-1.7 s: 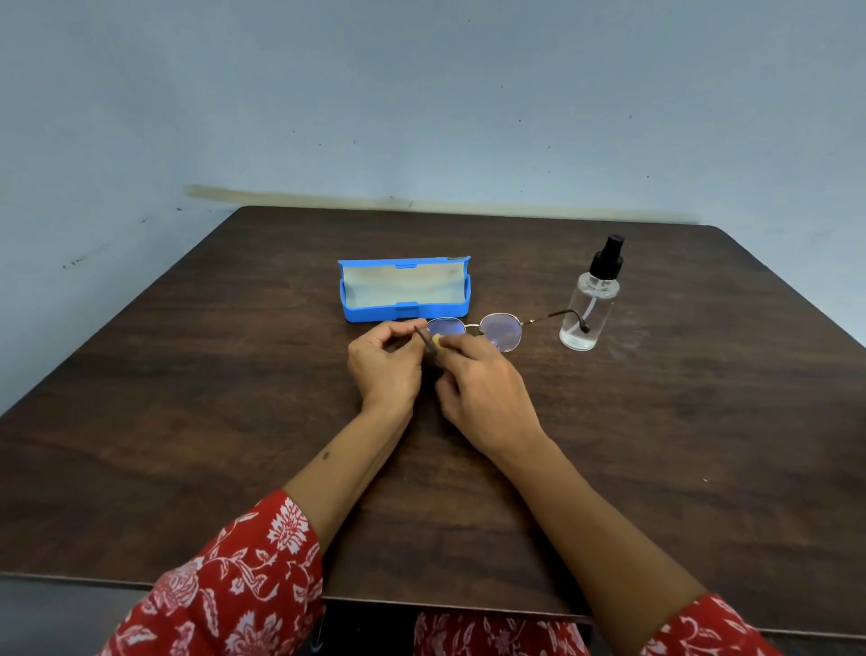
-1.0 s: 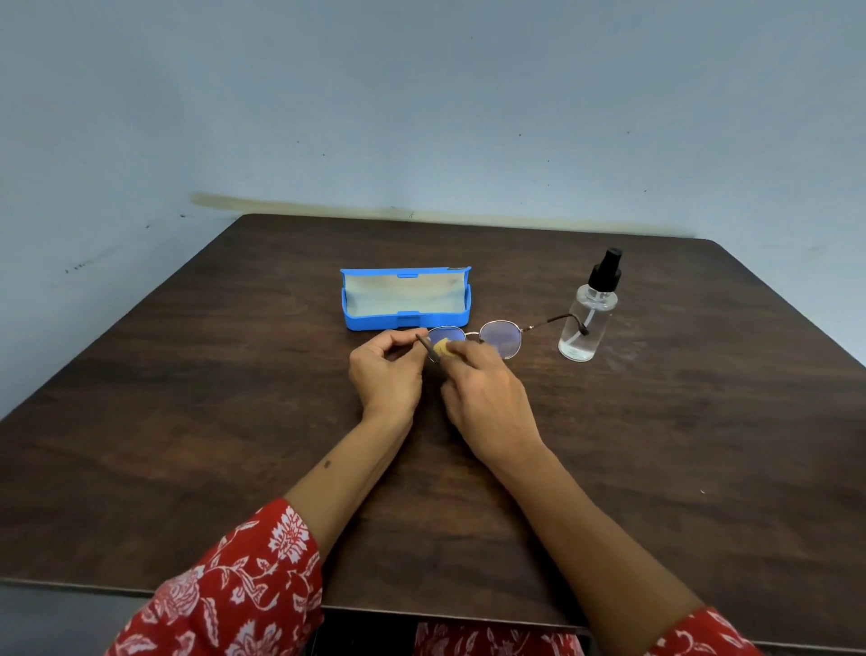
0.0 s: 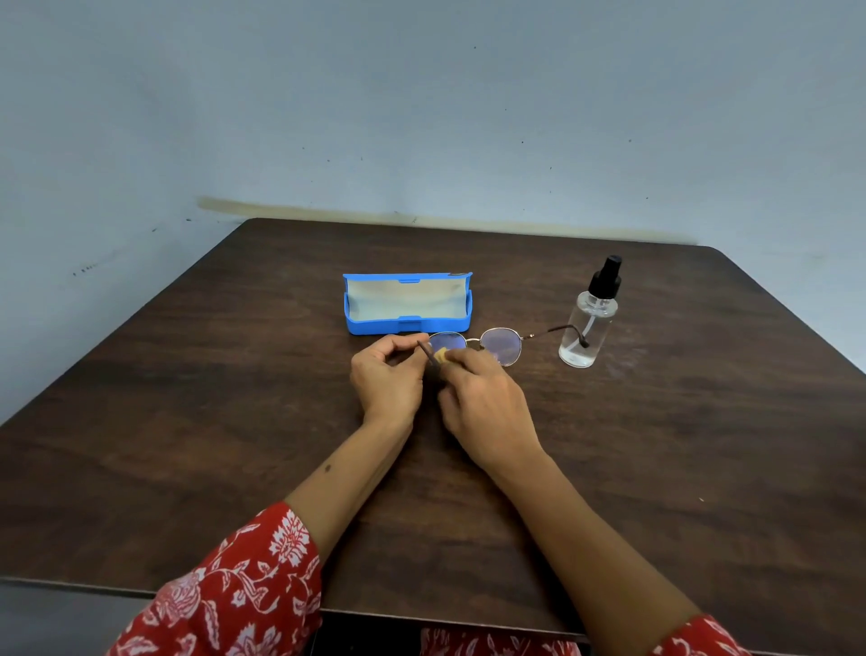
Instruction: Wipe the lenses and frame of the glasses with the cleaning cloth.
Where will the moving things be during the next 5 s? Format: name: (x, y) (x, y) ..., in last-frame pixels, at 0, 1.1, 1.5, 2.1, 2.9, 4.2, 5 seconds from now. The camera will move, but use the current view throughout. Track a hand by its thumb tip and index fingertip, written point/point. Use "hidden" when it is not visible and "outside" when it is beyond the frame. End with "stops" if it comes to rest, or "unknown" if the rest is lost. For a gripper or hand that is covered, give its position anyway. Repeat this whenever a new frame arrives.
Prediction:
yellow cleaning cloth: (441, 356) (450, 345) (439, 354) (457, 328) (452, 331) (440, 341) (445, 340)
right hand: (453, 392)/(439, 370) (461, 379)/(450, 362) (450, 381)/(436, 362) (464, 371)/(460, 340) (458, 368)/(453, 345) (449, 371)/(445, 354) (451, 366)/(445, 354)

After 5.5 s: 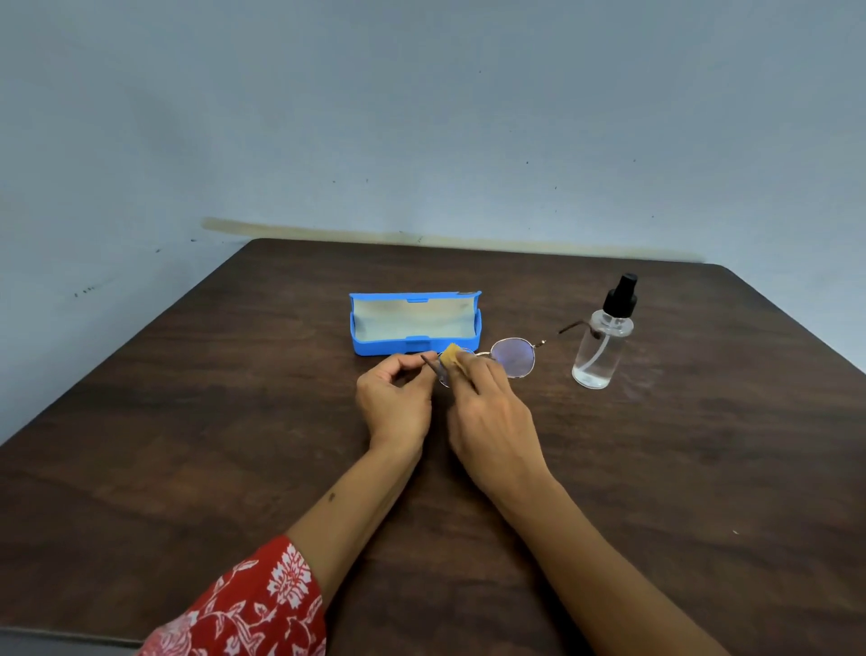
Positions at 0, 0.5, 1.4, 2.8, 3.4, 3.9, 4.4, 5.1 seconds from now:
yellow cleaning cloth: (452, 356) (450, 366) (464, 346) (468, 346) (449, 371) (444, 383) (520, 370) (460, 354)
right hand: (461, 389)/(454, 369) (461, 398)/(447, 381) (471, 388)/(463, 370) (472, 382)/(466, 367) (457, 403)/(448, 397) (452, 414)/(443, 408) (533, 381)/(528, 385) (474, 381)/(462, 360)

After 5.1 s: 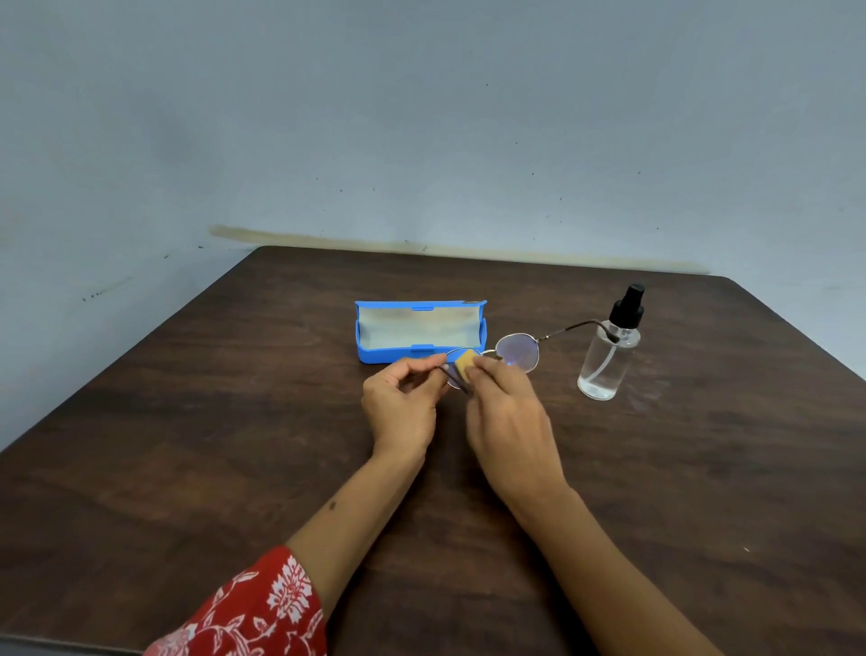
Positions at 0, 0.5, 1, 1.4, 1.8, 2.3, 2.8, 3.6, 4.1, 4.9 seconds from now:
wire-frame glasses: (490, 354) (493, 357) (500, 359) (499, 360) (501, 359) (502, 365) (507, 363) (505, 361) (502, 362) (488, 355)
yellow cleaning cloth: (465, 363) (454, 370) (466, 365) (457, 367) (471, 357) (460, 370) (471, 356) (468, 355) (460, 363) (481, 378)
right hand: (479, 390)/(467, 369) (463, 405)/(451, 381) (468, 405)/(464, 375) (462, 406)/(455, 378) (472, 401)/(471, 367) (465, 414)/(459, 386) (478, 402)/(471, 375) (477, 388)/(466, 374) (470, 396)/(461, 379) (495, 398)/(486, 389)

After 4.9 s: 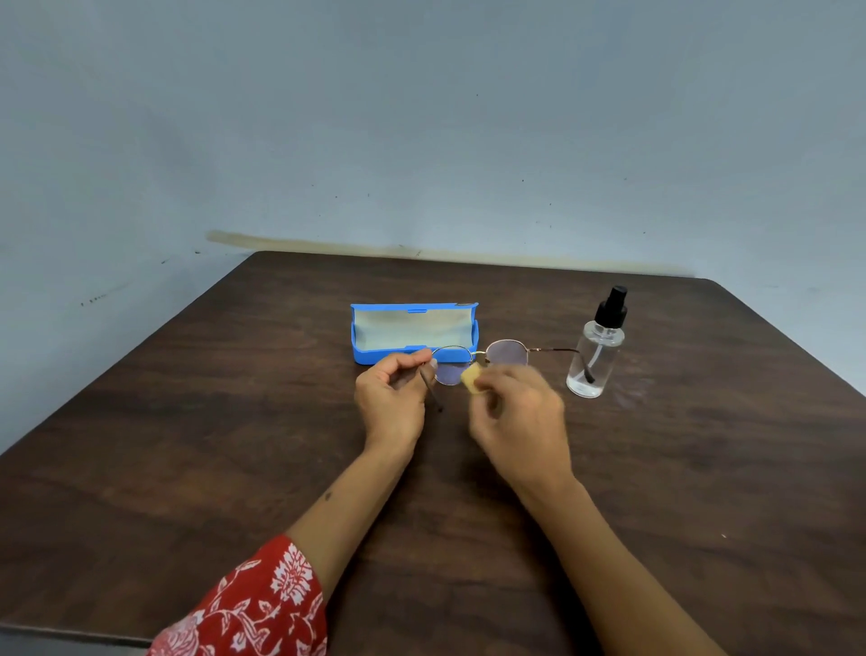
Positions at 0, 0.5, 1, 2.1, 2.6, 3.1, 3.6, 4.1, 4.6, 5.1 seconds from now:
yellow cleaning cloth: (472, 377) (498, 358) (510, 361) (513, 359) (502, 357) (507, 355) (507, 353) (497, 356) (515, 356) (493, 360)
right hand: (486, 397)/(477, 389) (507, 395)/(501, 367) (520, 398)/(510, 373) (519, 390)/(511, 368) (514, 394)/(503, 370) (510, 393)/(506, 369) (507, 385)/(504, 361) (501, 391)/(498, 364) (517, 392)/(515, 368) (501, 401)/(494, 372)

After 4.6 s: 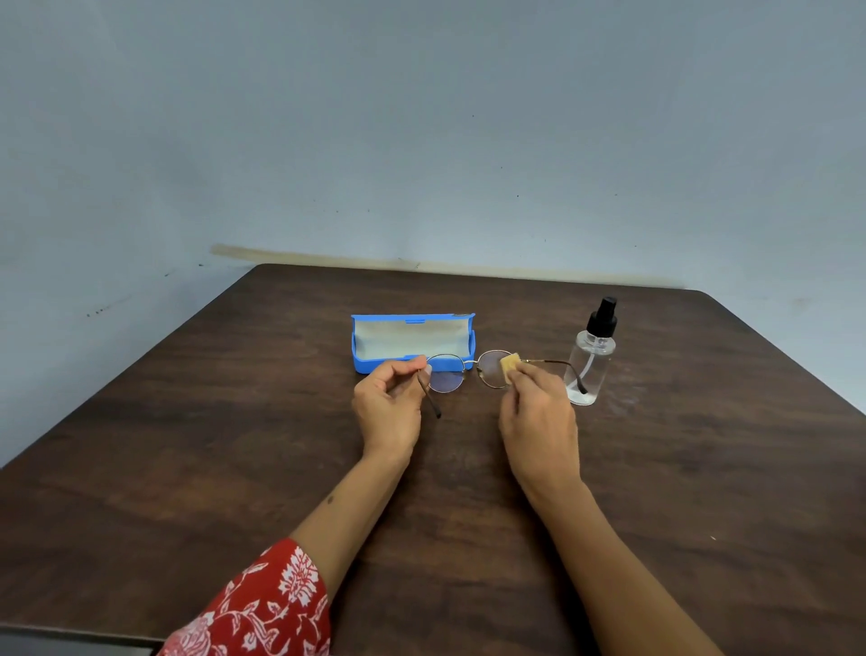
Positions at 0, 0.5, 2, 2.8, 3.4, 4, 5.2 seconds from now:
wire-frame glasses: (471, 364) (470, 364) (473, 368) (472, 365) (465, 368) (485, 384) (483, 323)
yellow cleaning cloth: (510, 365) (489, 369) (491, 366) (506, 368) (534, 364) (525, 369) (461, 316)
left hand: (427, 372)/(426, 366) (427, 372)/(426, 365) (430, 372)/(429, 366) (429, 372)/(427, 366) (419, 369)/(417, 364) (424, 370)/(435, 367) (429, 332)/(436, 337)
right hand: (513, 400)/(511, 376) (497, 409)/(490, 380) (491, 405)/(489, 372) (503, 408)/(499, 382) (521, 376)/(528, 367) (538, 361)/(535, 354) (480, 333)/(469, 327)

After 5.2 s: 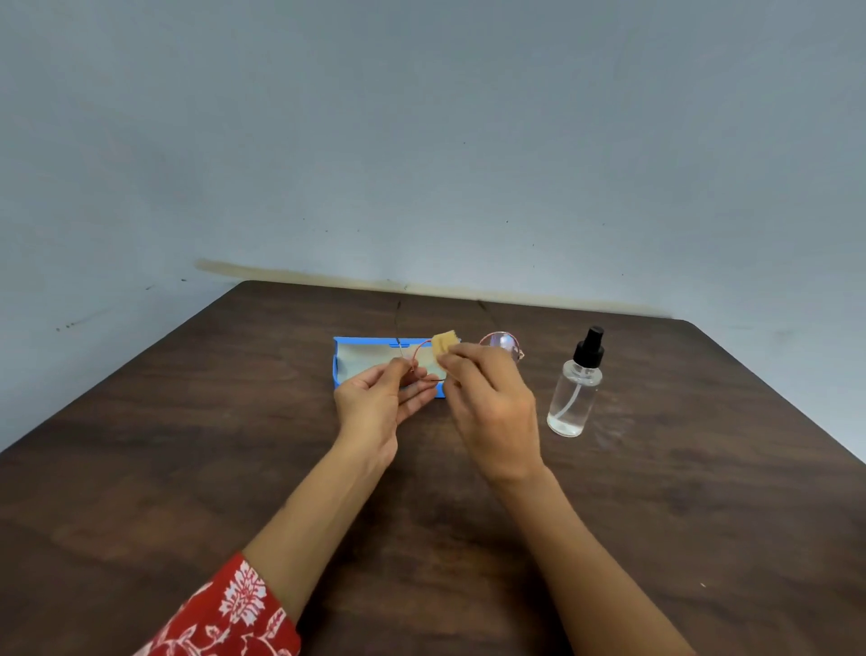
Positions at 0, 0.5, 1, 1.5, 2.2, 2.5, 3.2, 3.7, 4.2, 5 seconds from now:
yellow cleaning cloth: (445, 344) (425, 355) (415, 366) (436, 348) (430, 353) (417, 359) (418, 356) (430, 356) (443, 342) (445, 345)
right hand: (464, 361)/(453, 355) (429, 383)/(429, 363) (427, 390)/(415, 375) (448, 372)/(436, 353) (441, 374)/(433, 356) (432, 382)/(421, 363) (436, 376)/(423, 356) (447, 379)/(434, 357) (462, 375)/(446, 344) (460, 379)/(445, 349)

